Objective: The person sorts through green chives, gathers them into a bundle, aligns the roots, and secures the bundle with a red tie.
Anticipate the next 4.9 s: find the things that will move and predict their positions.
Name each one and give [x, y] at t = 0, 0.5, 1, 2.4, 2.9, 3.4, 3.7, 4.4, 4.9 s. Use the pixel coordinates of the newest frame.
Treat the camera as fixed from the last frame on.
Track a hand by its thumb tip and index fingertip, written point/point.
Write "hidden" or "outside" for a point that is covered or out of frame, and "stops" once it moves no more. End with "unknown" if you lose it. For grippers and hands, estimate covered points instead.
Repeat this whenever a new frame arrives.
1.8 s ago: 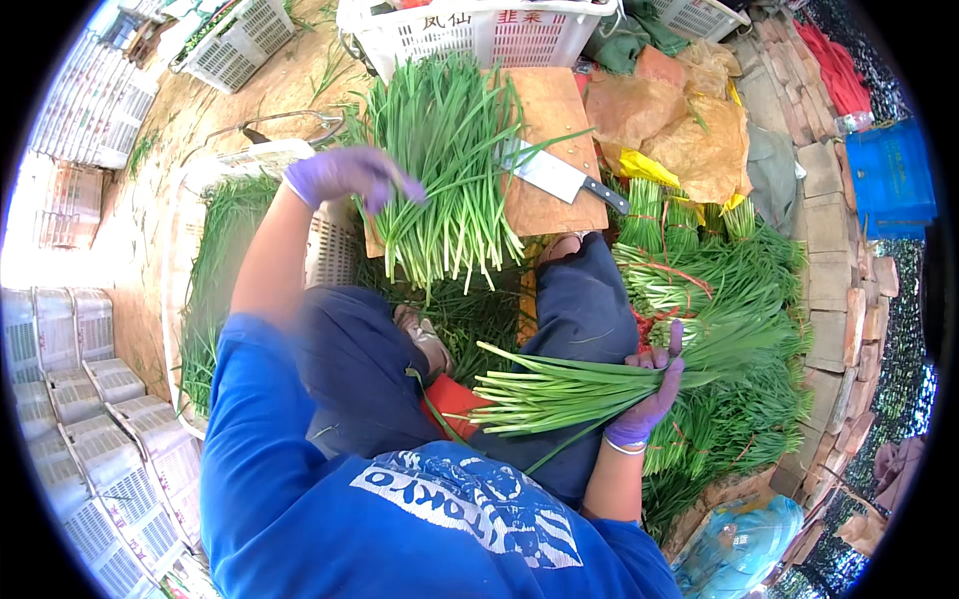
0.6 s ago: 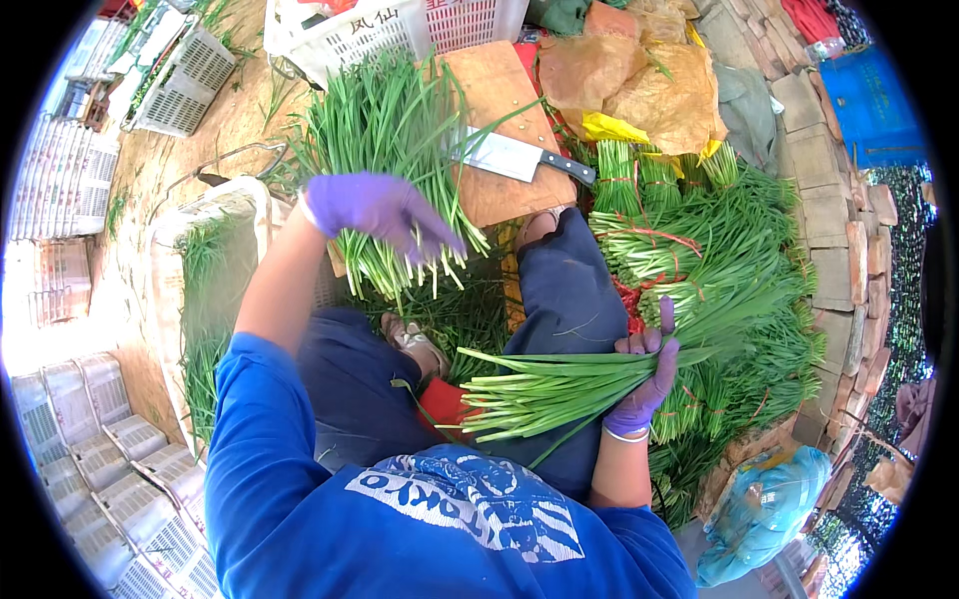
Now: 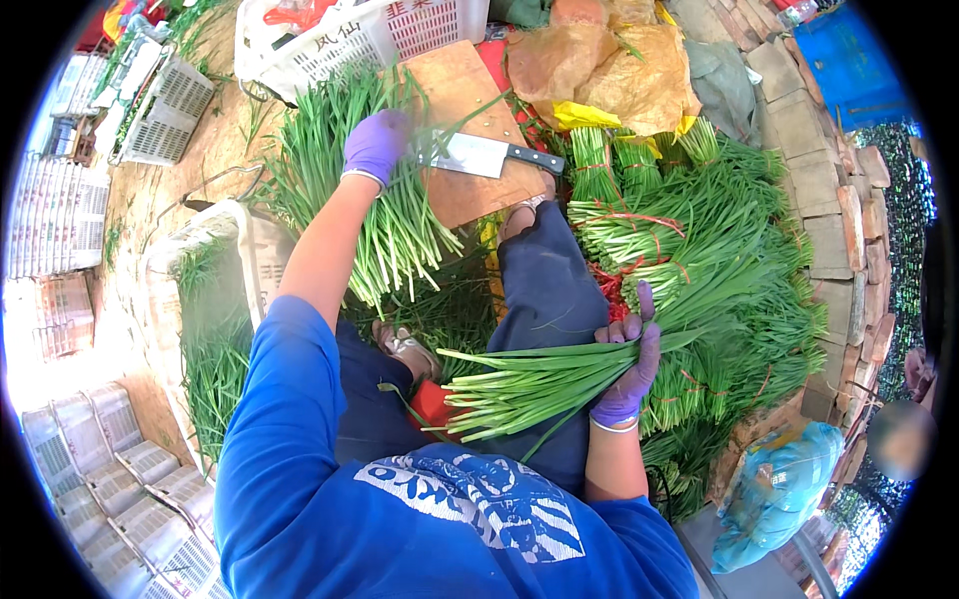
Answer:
small bunch of green chives: [592, 370] [593, 370] [594, 374] [594, 352] [594, 354] [597, 352] [599, 351] [593, 356] [593, 338]
left hand: [402, 120]/[403, 122] [436, 162]/[451, 140] [446, 137]/[450, 132] [485, 341]/[504, 337] [494, 333]/[508, 325] [390, 343]/[406, 350] [512, 370]/[501, 351] [377, 332]/[374, 326] [502, 402]/[522, 385]
right hand: [660, 327]/[647, 287] [662, 328]/[649, 288] [667, 328]/[650, 288] [631, 371]/[641, 357] [637, 372]/[644, 358] [647, 373]/[657, 356] [641, 370]/[650, 354] [635, 367]/[643, 355] [637, 342]/[647, 329]

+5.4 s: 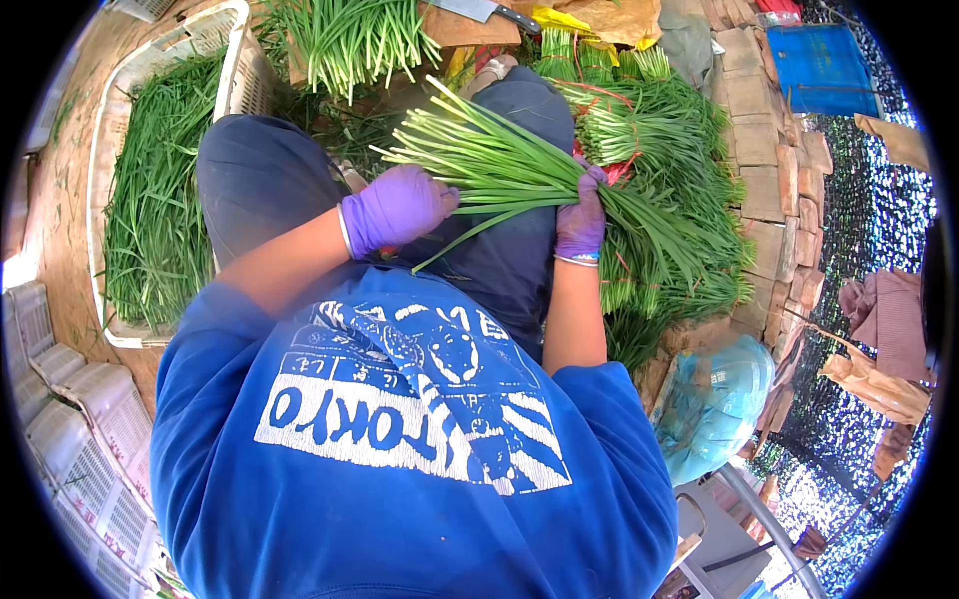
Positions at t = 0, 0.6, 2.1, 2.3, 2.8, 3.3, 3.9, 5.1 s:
left hand: [438, 214]/[448, 197] [430, 147]/[438, 115] [461, 189]/[439, 180] [474, 193]/[461, 187] [450, 196]/[445, 184] [320, 154]/[311, 150] [460, 194]/[455, 192] [422, 224]/[410, 230]
right hand: [585, 178]/[592, 169] [589, 178]/[598, 169] [594, 180]/[597, 170] [595, 184]/[599, 174] [586, 179]/[592, 170] [597, 184]/[600, 175] [602, 187]/[606, 180] [615, 181]/[613, 167]

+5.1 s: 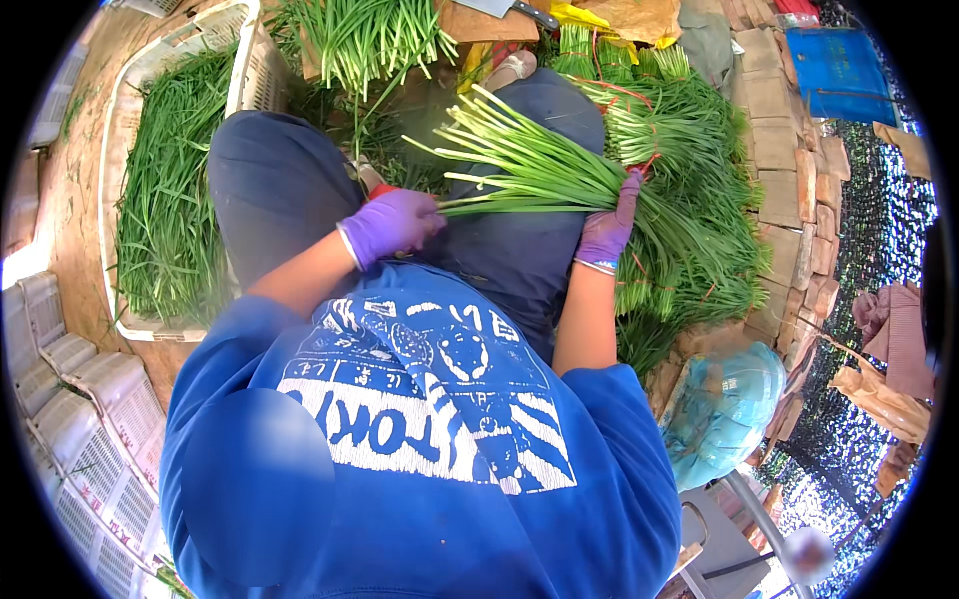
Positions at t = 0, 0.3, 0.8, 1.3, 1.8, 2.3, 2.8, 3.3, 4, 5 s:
small bunch of green chives: [578, 178] [582, 178] [573, 178] outside [166, 186] [185, 166] [164, 221] [165, 218] [357, 118] [360, 104]
left hand: [438, 223]/[426, 228] [344, 113]/[334, 84] [432, 152]/[429, 150] [302, 41]/[209, 37] [206, 236]/[199, 177] [229, 184]/[202, 142] [202, 270]/[202, 175] [228, 311]/[209, 224] [380, 228]/[391, 189] [406, 226]/[385, 225]
right hand: [634, 184]/[632, 169] [646, 190]/[641, 173] [537, 101]/[546, 81] [183, 53]/[187, 22] [270, 159]/[255, 168] [293, 260]/[286, 257] [288, 313]/[270, 301] [335, 326]/[324, 306] [366, 258]/[359, 246] [391, 228]/[394, 201]

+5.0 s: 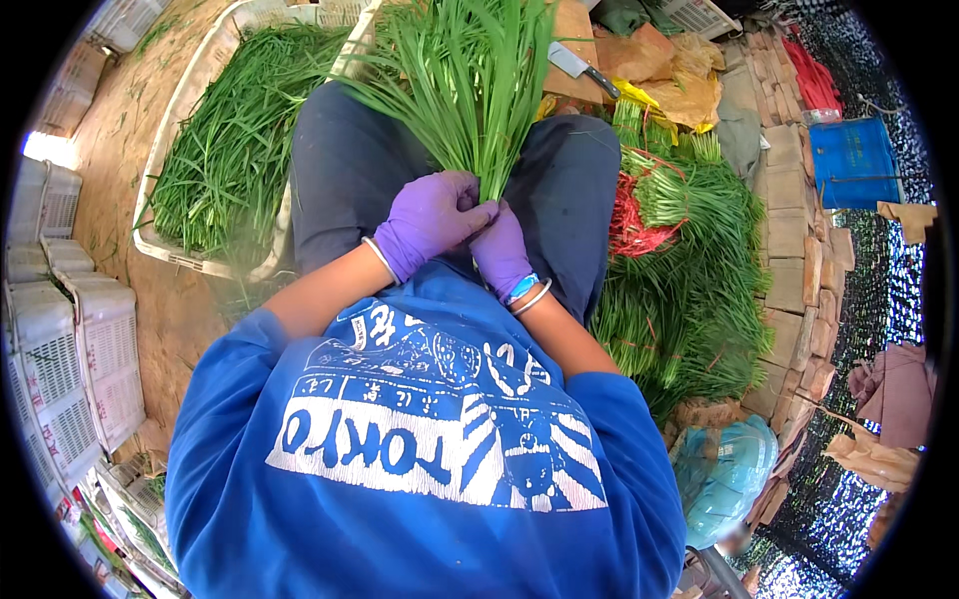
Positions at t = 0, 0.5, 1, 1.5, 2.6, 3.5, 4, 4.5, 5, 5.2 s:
small bunch of green chives: [479, 97] [482, 116] [518, 141] [599, 105] [578, 111] [558, 11] [503, 39] [509, 35] [498, 37] [516, 43]
left hand: [490, 211]/[469, 206] [467, 201]/[471, 196] [415, 181]/[425, 169] [484, 215]/[502, 233] [452, 203]/[450, 192] [368, 134]/[379, 149] [261, 194]/[276, 207] [492, 71]/[493, 90] [484, 63]/[495, 70] [481, 67]/[488, 75]
right hand: [467, 217]/[474, 196] [465, 211]/[461, 202] [490, 202]/[479, 175] [526, 152]/[526, 103] [509, 172]/[501, 123] [527, 58]/[528, 47] [494, 97]/[494, 102] [514, 82]/[500, 84] [504, 93]/[492, 101] [503, 96]/[488, 98]

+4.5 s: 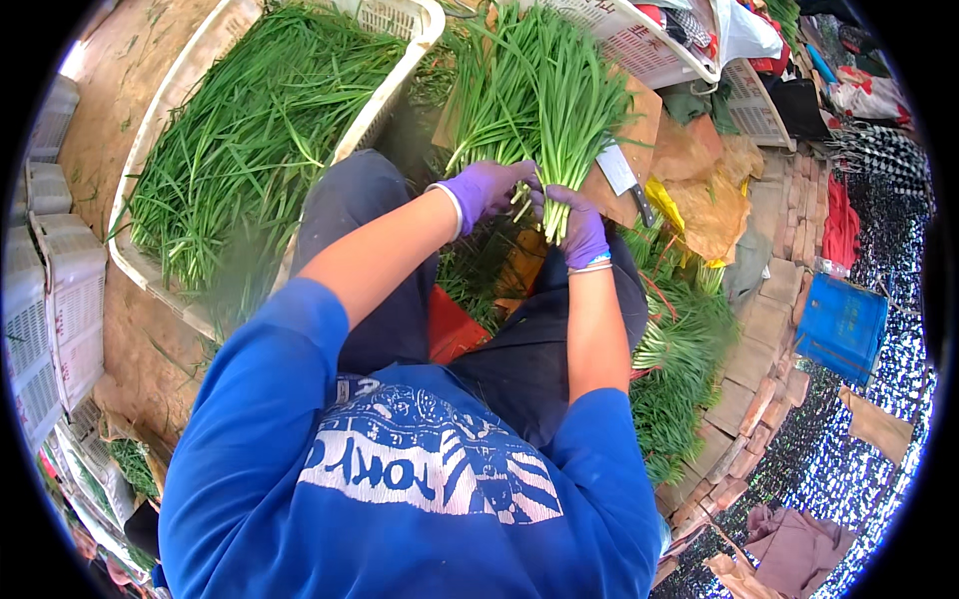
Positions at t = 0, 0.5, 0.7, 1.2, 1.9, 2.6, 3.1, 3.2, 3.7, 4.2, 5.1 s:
small bunch of green chives: [569, 127] [558, 128] [573, 140] [640, 149] [536, 123] [593, 124] [639, 146] [644, 144] [555, 133] hidden hidden
large bunch of green chives: [506, 97] [506, 97] [506, 97] [506, 97] [506, 97] [506, 97] [506, 97] [506, 97] [518, 123] [547, 111] [542, 112]
left hand: [535, 171]/[528, 188] [530, 154]/[537, 160] [525, 155]/[528, 163] [490, 285]/[487, 253] [514, 236]/[517, 220] [526, 313]/[518, 306] [480, 315]/[488, 321] [493, 303]/[500, 310] [487, 138]/[439, 126] [528, 176]/[505, 147] [493, 191]/[486, 185]
right hand: [554, 191]/[537, 178] [538, 202]/[523, 205] [536, 201]/[519, 193] [624, 235]/[579, 172] [524, 232]/[512, 175] [575, 186]/[564, 179] [593, 176]/[590, 176] [598, 172]/[595, 168] [536, 192]/[591, 166] [527, 160]/[571, 164] [506, 161]/[578, 172]

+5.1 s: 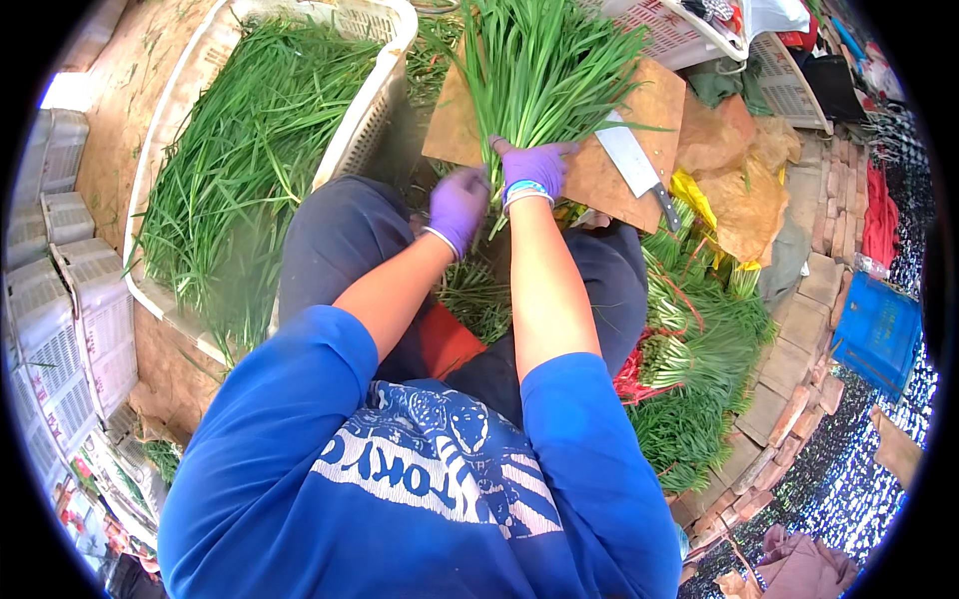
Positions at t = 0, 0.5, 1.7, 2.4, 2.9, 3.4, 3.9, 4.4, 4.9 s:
large bunch of green chives: [536, 87] [535, 86] [537, 98] [535, 105] [613, 63] [614, 54] [555, 98] [549, 109] [572, 100]
left hand: [487, 180]/[481, 173] [486, 209]/[484, 199] [495, 130]/[445, 105] [527, 145]/[508, 117] [535, 105]/[541, 98] [565, 115]/[560, 91] [546, 148]/[523, 98] [543, 120]/[478, 93] [562, 156]/[498, 85]
right hand: [499, 145]/[584, 151] [498, 143]/[585, 150] [539, 127]/[576, 129] [531, 128]/[518, 131] [548, 140]/[562, 106] [542, 118]/[566, 87] [546, 129]/[547, 126] [573, 123]/[569, 125] [745, 295]/[741, 265]

